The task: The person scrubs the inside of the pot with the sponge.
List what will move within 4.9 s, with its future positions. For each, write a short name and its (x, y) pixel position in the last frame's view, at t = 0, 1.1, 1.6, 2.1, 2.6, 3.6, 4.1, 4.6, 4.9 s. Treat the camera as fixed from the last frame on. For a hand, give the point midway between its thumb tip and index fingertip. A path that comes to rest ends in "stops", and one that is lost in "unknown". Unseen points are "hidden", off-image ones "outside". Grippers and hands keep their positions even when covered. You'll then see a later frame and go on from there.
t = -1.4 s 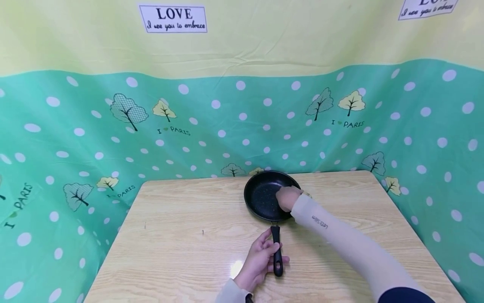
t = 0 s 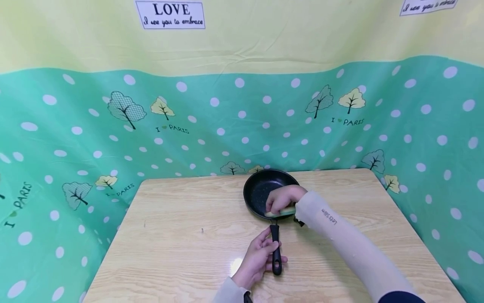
yellow and green sponge: (281, 210) (257, 203) (252, 196) (259, 182) (280, 179) (298, 186) (295, 195) (292, 204) (289, 211)
right hand: (271, 216) (245, 195) (244, 187) (251, 186) (266, 190) (282, 197) unknown

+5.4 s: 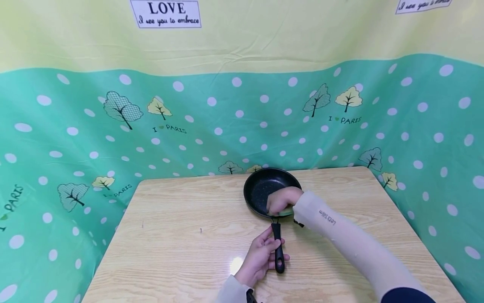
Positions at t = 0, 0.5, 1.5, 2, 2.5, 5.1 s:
yellow and green sponge: (282, 210) (276, 211) (256, 204) (256, 195) (274, 179) hidden
right hand: (275, 214) (259, 212) (243, 200) (245, 187) (260, 184) (276, 216)

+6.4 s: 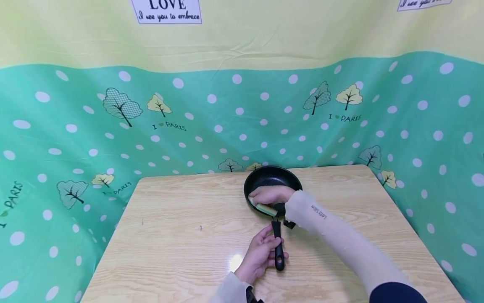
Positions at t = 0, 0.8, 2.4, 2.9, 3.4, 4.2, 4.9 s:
yellow and green sponge: (265, 207) (253, 197) (289, 179) hidden hidden (282, 209) (272, 208)
right hand: (248, 201) (244, 184) (273, 189) unknown

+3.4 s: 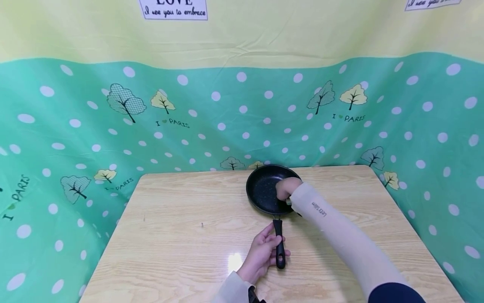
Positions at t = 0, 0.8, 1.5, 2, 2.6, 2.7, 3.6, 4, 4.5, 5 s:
yellow and green sponge: hidden (284, 208) (274, 206) (261, 191) (269, 182) (274, 180) (288, 197) (290, 204) (282, 208) (273, 205)

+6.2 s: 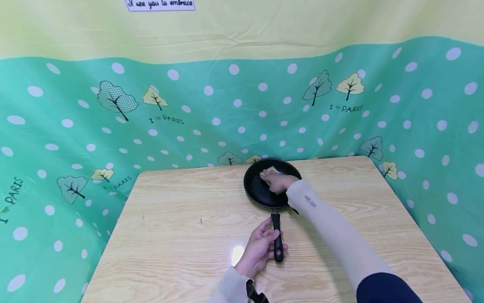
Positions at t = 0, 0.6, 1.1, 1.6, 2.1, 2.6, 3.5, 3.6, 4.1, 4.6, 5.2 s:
yellow and green sponge: (271, 175) (279, 181) (287, 195) (284, 199) (278, 201) (270, 199) (266, 175) (268, 173) (277, 179) (287, 196) (284, 202)
right hand: (264, 183) (271, 186) (279, 195) (278, 205) (268, 206) (256, 198) (261, 184) (263, 183) (272, 187) (278, 197) (272, 205)

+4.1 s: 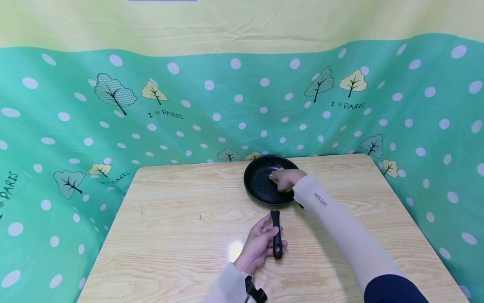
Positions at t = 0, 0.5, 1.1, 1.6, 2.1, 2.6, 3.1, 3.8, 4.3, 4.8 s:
yellow and green sponge: (278, 177) (287, 193) (284, 199) (274, 198) (261, 184) (269, 172) (277, 176) (284, 191) (279, 198) (272, 199)
right hand: (272, 184) (278, 194) (272, 203) (262, 201) (254, 191) (262, 180) (272, 182) (285, 197) (274, 203) (260, 199)

